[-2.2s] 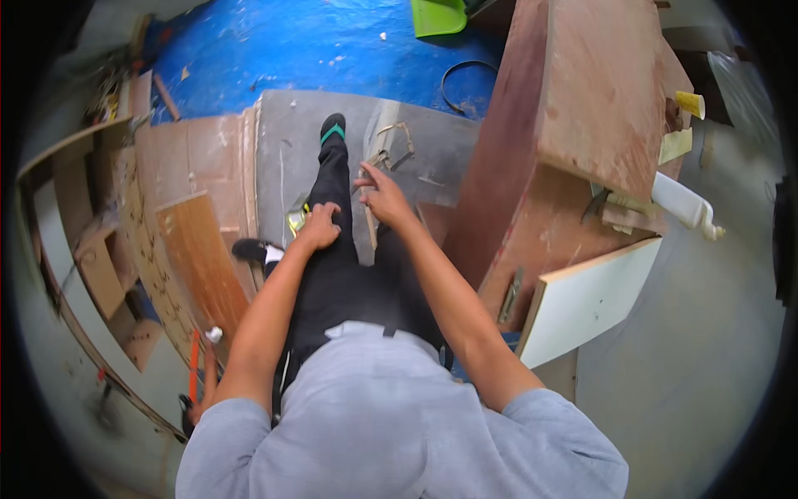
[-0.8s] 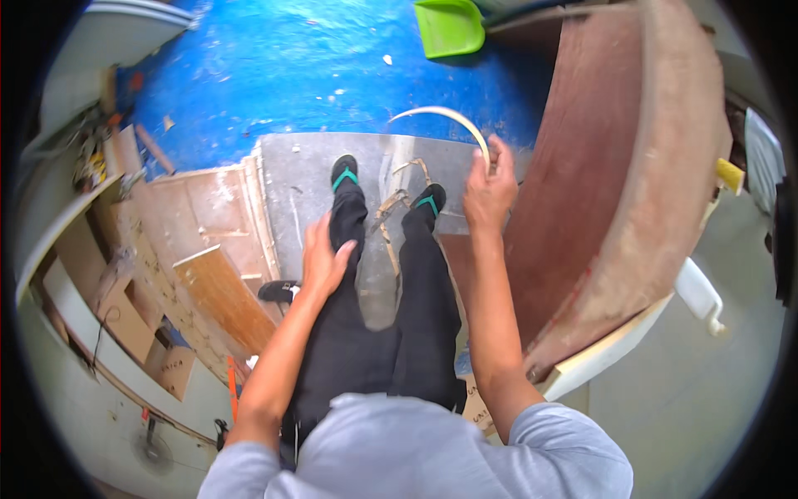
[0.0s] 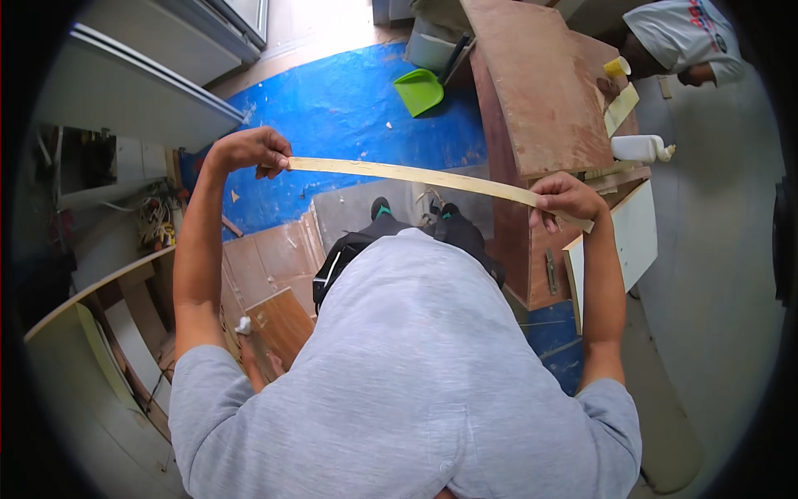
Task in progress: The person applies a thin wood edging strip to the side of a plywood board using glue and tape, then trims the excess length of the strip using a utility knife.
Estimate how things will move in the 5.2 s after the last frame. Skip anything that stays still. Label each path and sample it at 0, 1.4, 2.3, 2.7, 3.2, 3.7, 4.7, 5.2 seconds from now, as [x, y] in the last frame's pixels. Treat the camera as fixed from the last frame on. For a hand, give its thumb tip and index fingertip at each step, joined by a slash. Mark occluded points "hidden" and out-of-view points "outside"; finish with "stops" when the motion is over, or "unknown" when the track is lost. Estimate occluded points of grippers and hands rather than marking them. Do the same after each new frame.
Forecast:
thin wood edging strip: [418, 175] [506, 161] [497, 236] [544, 286] [575, 315] [580, 309] [555, 314] [541, 321]
left hand: [289, 166]/[287, 170] [387, 189]/[393, 192] [404, 133]/[403, 137] [483, 183]/[483, 182] [532, 229]/[528, 227] [540, 228]/[537, 225] [473, 228]/[470, 229] [476, 220]/[468, 212]
right hand: [537, 201]/[526, 207] [588, 140]/[577, 134] [545, 292]/[538, 291] [562, 336]/[559, 331] [570, 355]/[574, 354] [572, 353]/[577, 352] [568, 346]/[567, 344] [533, 381]/[532, 381]

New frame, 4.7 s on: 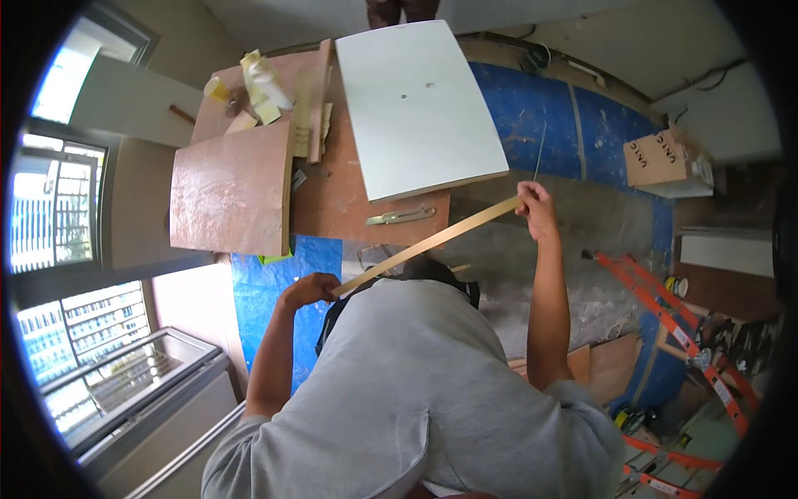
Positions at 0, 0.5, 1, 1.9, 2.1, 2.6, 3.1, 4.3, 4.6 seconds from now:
thin wood edging strip: [430, 242] [435, 268] [452, 260] [552, 183] [547, 183] [405, 107] [424, 126] [392, 202] [381, 201]
left hand: [334, 296]/[337, 296] [332, 287]/[326, 289] [331, 292]/[332, 295] [476, 250]/[474, 246] [486, 244]/[481, 236] [451, 162]/[450, 161] [438, 179]/[436, 180] [487, 221]/[488, 226] [478, 192]/[479, 195]
right hand: [520, 188]/[519, 186] [552, 245]/[554, 244] [563, 230]/[565, 226] [626, 147]/[625, 145] [610, 132]/[609, 129] [493, 198]/[490, 195] [534, 163]/[527, 155] [439, 30]/[437, 33] [420, 34]/[414, 36]

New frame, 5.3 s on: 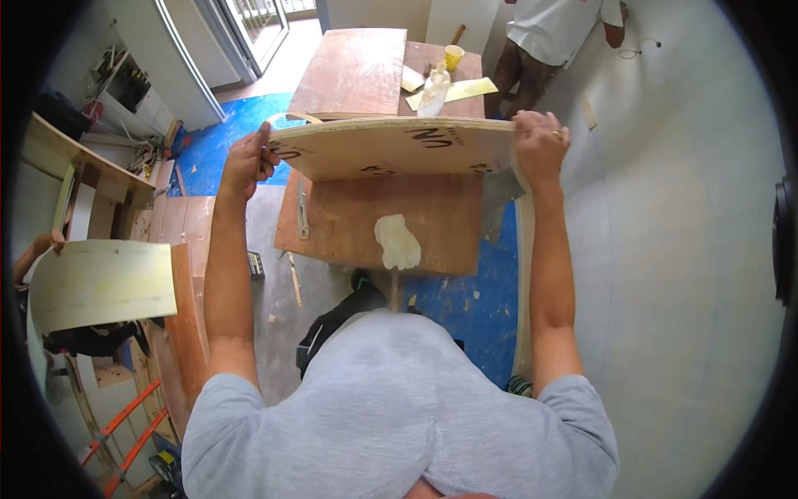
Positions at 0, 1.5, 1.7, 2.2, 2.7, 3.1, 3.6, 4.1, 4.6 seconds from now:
thin wood edging strip: [297, 116] [351, 203] [347, 236] [375, 197] [403, 201] [365, 211] stops
plywood board with white laminate face: [393, 145] [416, 121] [411, 118] [419, 130] [411, 139] [414, 136] [419, 141] [429, 149] [430, 146]
metal utility knife: [302, 210] [302, 210] [302, 210] [302, 210] [302, 210] [301, 207] [257, 166] [297, 107] [366, 112]
left hand: [266, 122]/[277, 141] [352, 260]/[344, 252] [347, 280]/[346, 275] [411, 255]/[413, 253] [396, 237]/[391, 234] [307, 216]/[296, 210] [268, 185]/[264, 164] [304, 119]/[288, 113] [353, 123]/[340, 113]
right hand: [513, 124]/[527, 111] [474, 104]/[474, 80] [464, 106]/[466, 82] [461, 124]/[459, 103] [443, 124]/[441, 103] [463, 136]/[466, 114] [526, 153]/[531, 130] stops

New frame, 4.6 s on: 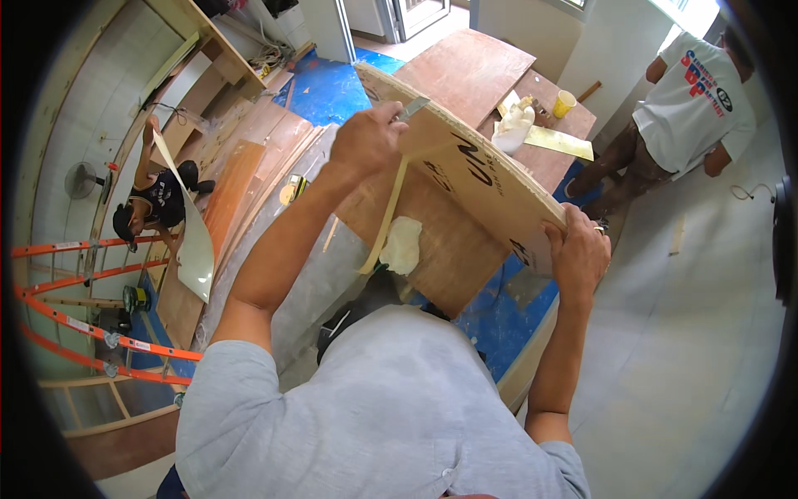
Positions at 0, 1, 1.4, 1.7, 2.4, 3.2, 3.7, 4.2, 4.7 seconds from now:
plywood board with white laminate face: [464, 171] [470, 173] [471, 176] [478, 175] [480, 176] [471, 169] stops
metal utility knife: [409, 110] [403, 106] [401, 112] [481, 165] [486, 171] [508, 194] [456, 137] [460, 145] [431, 121]
left hand: [392, 116]/[388, 102] [410, 130]/[406, 120] [416, 132]/[410, 122] [457, 168]/[448, 152] [465, 181]/[459, 165] [481, 187]/[475, 173] [446, 152]/[436, 138] [457, 171]/[445, 165] [414, 136]/[407, 125]
right hand: [549, 225]/[567, 209] [542, 227]/[574, 196] [538, 225]/[581, 187] [542, 230]/[586, 193] [537, 225]/[583, 185] [540, 224]/[584, 183] [539, 224]/[584, 183] [536, 225]/[579, 184] [540, 222]/[577, 188]

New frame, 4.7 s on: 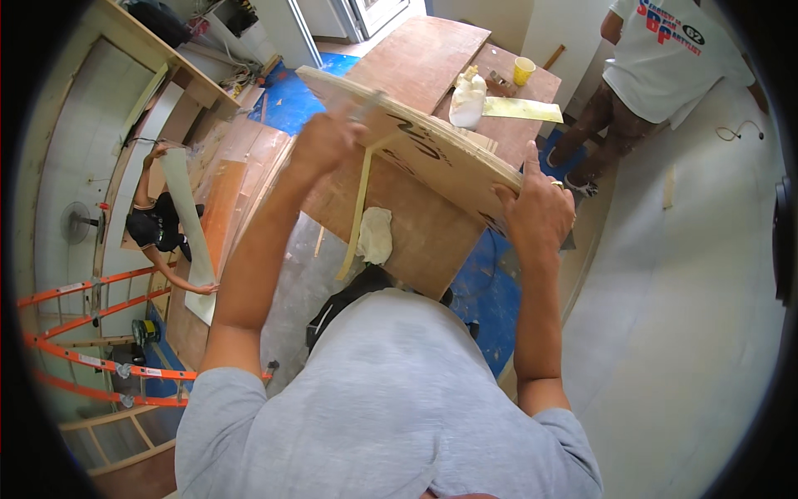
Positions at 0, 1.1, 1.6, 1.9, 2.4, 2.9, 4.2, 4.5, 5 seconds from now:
plywood board with white laminate face: [421, 150] [407, 135] [397, 137] [396, 134] [397, 138] [399, 136] [438, 151] [438, 148] [432, 147]
metal utility knife: [368, 109] [396, 127] [308, 87] [297, 74] [316, 93] [290, 69] [318, 56] stops
left hand: [358, 126]/[351, 117] [383, 151]/[396, 125] [313, 92]/[316, 82] [299, 86]/[304, 76] [314, 104]/[320, 92] [313, 83]/[304, 71] [330, 62]/[332, 61] stops
right hand: [499, 190]/[533, 148] [488, 156]/[484, 137] [484, 150]/[484, 149] [484, 148]/[485, 144] [480, 151]/[481, 139] [439, 135]/[441, 118] [337, 77]/[340, 70] [345, 64]/[356, 64] [591, 183]/[598, 181]

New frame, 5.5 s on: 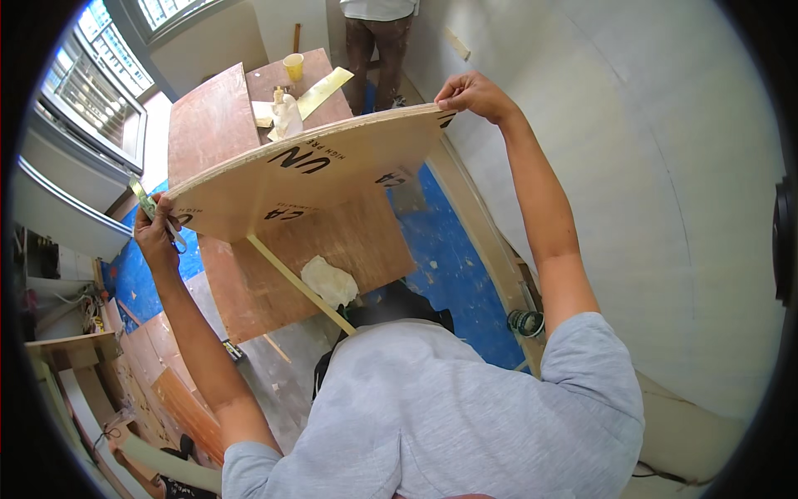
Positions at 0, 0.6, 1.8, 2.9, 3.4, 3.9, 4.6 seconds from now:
right hand: [439, 104]/[439, 102] [455, 110]/[451, 101] [452, 106]/[449, 98] [462, 104]/[459, 97] [448, 111]/[447, 107] [454, 110]/[451, 102] [449, 105]/[448, 102]

